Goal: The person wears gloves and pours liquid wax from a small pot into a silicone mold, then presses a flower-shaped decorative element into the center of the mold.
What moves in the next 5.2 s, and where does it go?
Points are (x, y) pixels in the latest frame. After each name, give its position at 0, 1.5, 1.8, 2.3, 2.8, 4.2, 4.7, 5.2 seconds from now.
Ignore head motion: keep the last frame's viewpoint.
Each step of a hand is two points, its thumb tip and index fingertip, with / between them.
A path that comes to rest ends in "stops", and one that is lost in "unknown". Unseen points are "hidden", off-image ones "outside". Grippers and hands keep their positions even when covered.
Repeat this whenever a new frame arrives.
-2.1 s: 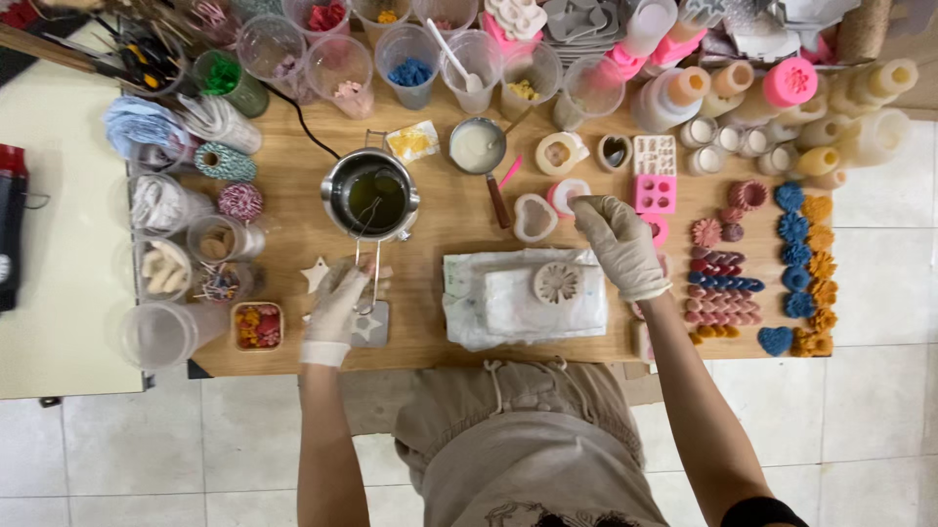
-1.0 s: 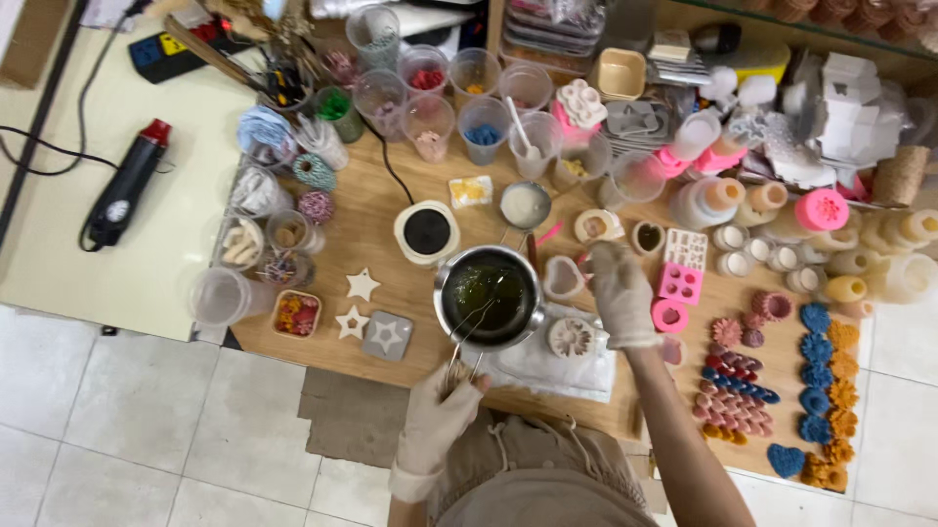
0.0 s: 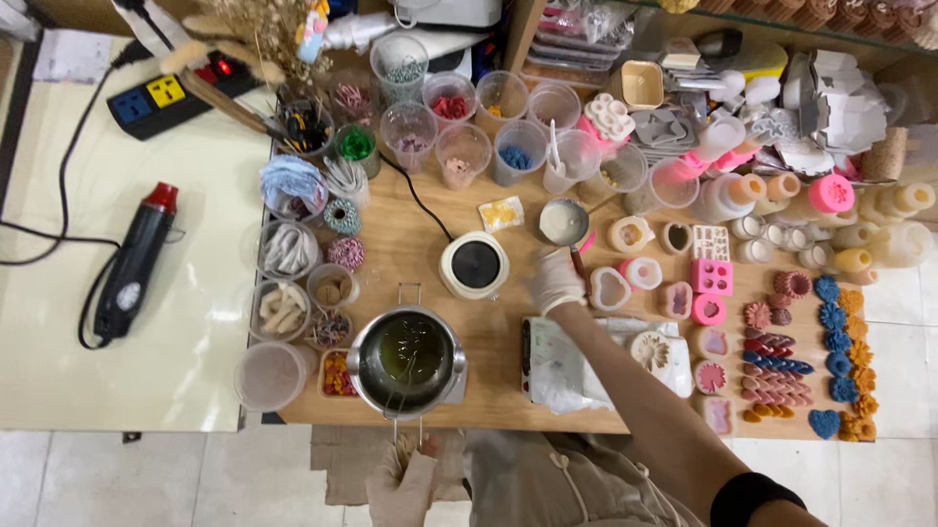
steel melting pot with wire handle: (406, 360) (384, 415) (388, 421) (417, 423) (599, 390) (637, 360) (635, 341) (638, 336)
small metal ladle: (409, 360) (389, 420) (397, 415) (427, 414) hidden (640, 353) (635, 336) (632, 334)
small saucepan with wooden handle: (564, 222) (539, 223) (468, 252) stops
left hand: (425, 449)/(426, 437) (416, 504)/(421, 503) (419, 507)/(421, 507) (443, 517)/outside (592, 485)/(594, 492) (620, 439)/(606, 448) (621, 420)/(610, 428) (621, 414)/(611, 424)
right hand: (519, 277)/(542, 262) (533, 274)/(544, 280) (475, 306)/(482, 309) (508, 325)/(509, 305) (606, 439)/(585, 407) (693, 350)/(682, 342) (688, 327)/(678, 324) (695, 318)/(679, 318)

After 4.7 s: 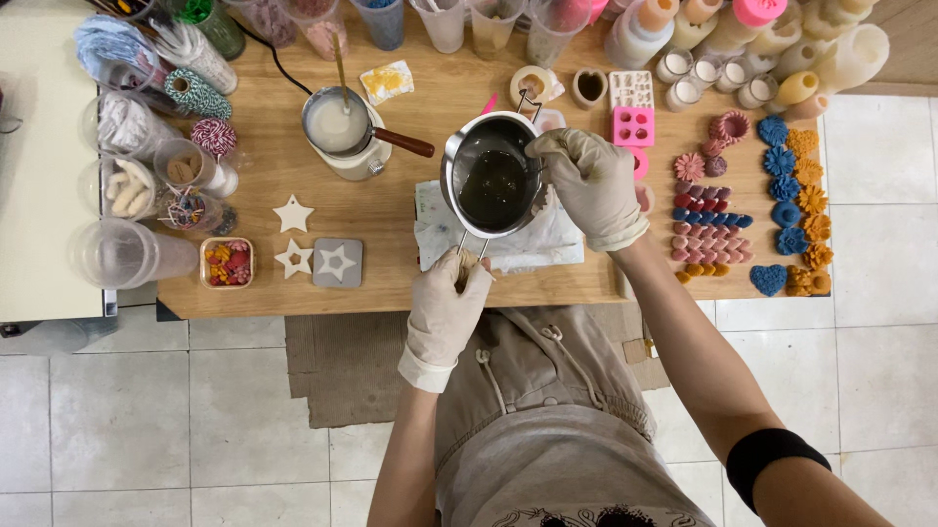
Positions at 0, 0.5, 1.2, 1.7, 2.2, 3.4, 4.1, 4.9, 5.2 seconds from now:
steel melting pot with wire handle: (494, 174) (499, 169) (492, 170) (471, 166) (459, 169) (462, 169) (483, 173) stops
small metal ladle: (504, 176) (508, 177) (515, 175) (525, 176) (534, 183) (531, 168) (503, 167) (503, 178) (504, 180)
left hand: (488, 264)/(478, 275) (489, 258)/(481, 271) (483, 256)/(474, 267) (463, 251)/(458, 258) (455, 250)/(447, 257) (459, 250)/(450, 255) (478, 254)/(469, 265) stops
right hand: (545, 145)/(538, 146) (559, 138)/(545, 144) (564, 132)/(551, 138) (577, 136)/(562, 143) (577, 151)/(567, 151) (581, 150)/(573, 146) (534, 162)/(531, 154) (562, 154)/(545, 146) (562, 152)/(546, 147)

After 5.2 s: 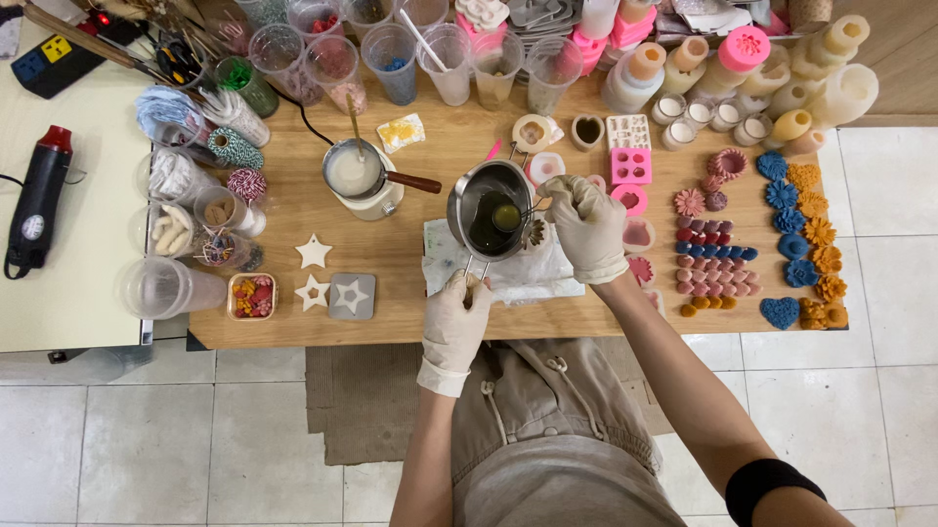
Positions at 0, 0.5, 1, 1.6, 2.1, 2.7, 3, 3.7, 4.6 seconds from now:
steel melting pot with wire handle: (491, 209) (473, 206) (462, 204) (465, 203) (473, 204) (487, 204) (490, 204) (476, 200) (462, 199)
small metal ladle: (510, 217) (523, 216) (532, 218) (529, 219) (515, 199) (504, 206) (503, 208) (513, 211) (530, 208)
left hand: (485, 282)/(478, 289) (468, 279)/(463, 287) (461, 278)/(454, 285) (463, 275)/(455, 284) (469, 277)/(461, 284) (480, 281)/(472, 290) (482, 280)/(475, 288) (469, 275)/(463, 280) (457, 272)/(448, 280)
right hand: (562, 191)/(547, 187) (572, 187)/(561, 192) (567, 203)/(561, 199) (551, 234)/(544, 222) (570, 183)/(557, 178) (535, 189)/(529, 187) (549, 180)/(533, 183) (562, 182)/(546, 182) (553, 192)/(553, 190)

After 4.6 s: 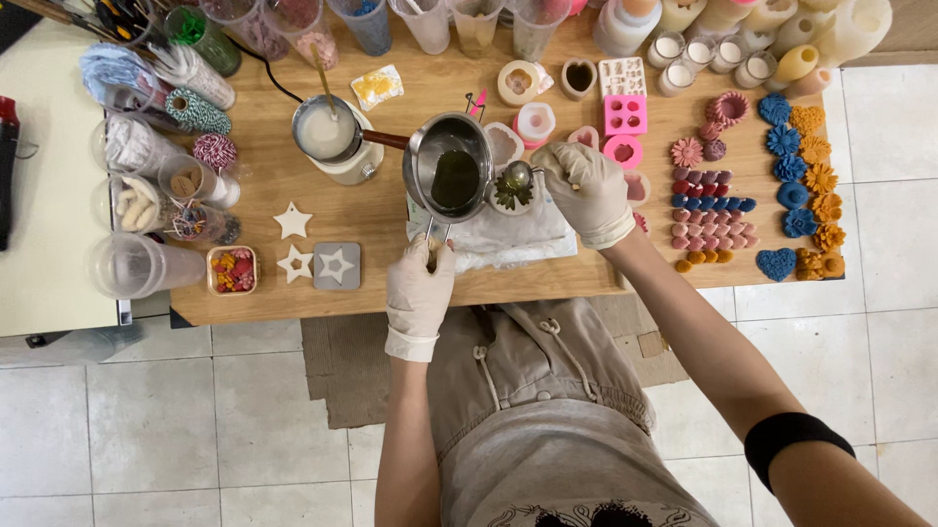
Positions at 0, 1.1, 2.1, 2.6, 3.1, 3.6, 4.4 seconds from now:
steel melting pot with wire handle: (448, 167) (473, 166) (477, 170) (453, 169) (446, 169) (453, 168) (489, 170)
small metal ladle: (522, 174) (495, 166) (507, 177) (524, 180) (523, 176) (530, 171) (507, 165)
left hand: (447, 245)/(438, 254) (467, 247)/(458, 258) (470, 249)/(462, 257) (451, 247)/(441, 258) (444, 248)/(435, 259) (452, 247)/(443, 259) (481, 251)/(472, 261)
right hand: (545, 156)/(546, 153) (527, 151)/(524, 147) (560, 145)/(544, 143) (572, 154)/(559, 152) (547, 162)/(547, 155) (560, 164)/(560, 156) (534, 144)/(538, 147)

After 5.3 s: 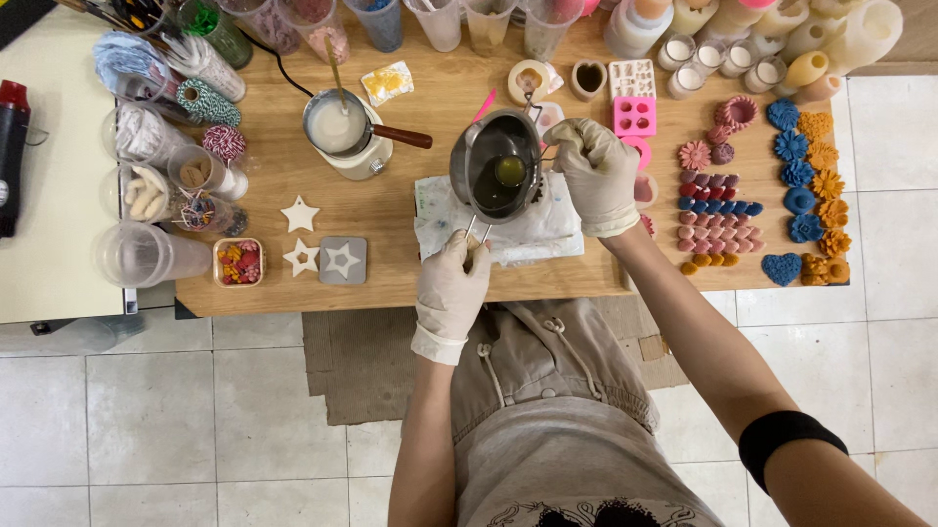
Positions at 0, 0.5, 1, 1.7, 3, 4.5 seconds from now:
steel melting pot with wire handle: (495, 165) (457, 164) (445, 167) (446, 164) (415, 238) (373, 254)
small metal ladle: (513, 170) (522, 170) (525, 173) (523, 170) (429, 243) (388, 248)
left hand: (488, 243)/(476, 253) (454, 242)/(447, 250) (445, 242)/(435, 253) (448, 244)/(438, 254) (434, 310)/(428, 324) (403, 323)/(405, 331)
right hand: (569, 139)/(551, 133) (577, 138)/(563, 137) (558, 146)/(557, 148) (545, 192)/(533, 183) (478, 279)/(476, 245) (526, 76)/(548, 87)

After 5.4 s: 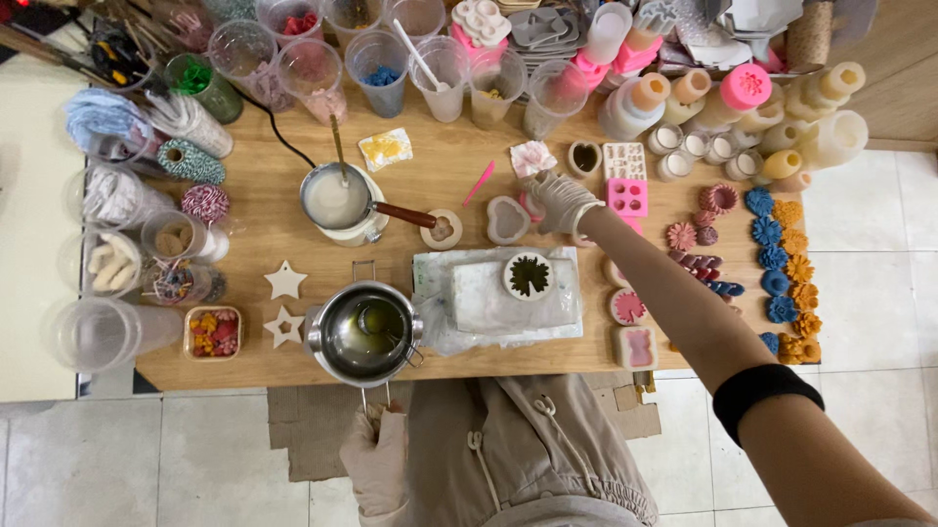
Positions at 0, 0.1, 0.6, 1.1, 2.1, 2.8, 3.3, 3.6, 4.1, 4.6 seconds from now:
steel melting pot with wire handle: (365, 332) (367, 331) (374, 332) (383, 334) (386, 338) (359, 342) (365, 338) (363, 338) (349, 343) (348, 337)
small metal ladle: (383, 326) (383, 327) (389, 328) (400, 331) (402, 333) (375, 337) (380, 330) (377, 329) (363, 335) (363, 329)
pink-stained paper tissue: (532, 158) (532, 158) (532, 158) (532, 158) (532, 158) (520, 160) (514, 168) (497, 132) (424, 144) (423, 149)
right hand: (542, 231)/(520, 181) (534, 222)/(536, 190) (546, 232)/(546, 190) (522, 305)/(495, 252) (510, 292)/(491, 237) (518, 176)/(512, 171) (516, 183)/(523, 178) (496, 144)/(491, 141) (436, 146)/(438, 150) (493, 173)/(484, 165)

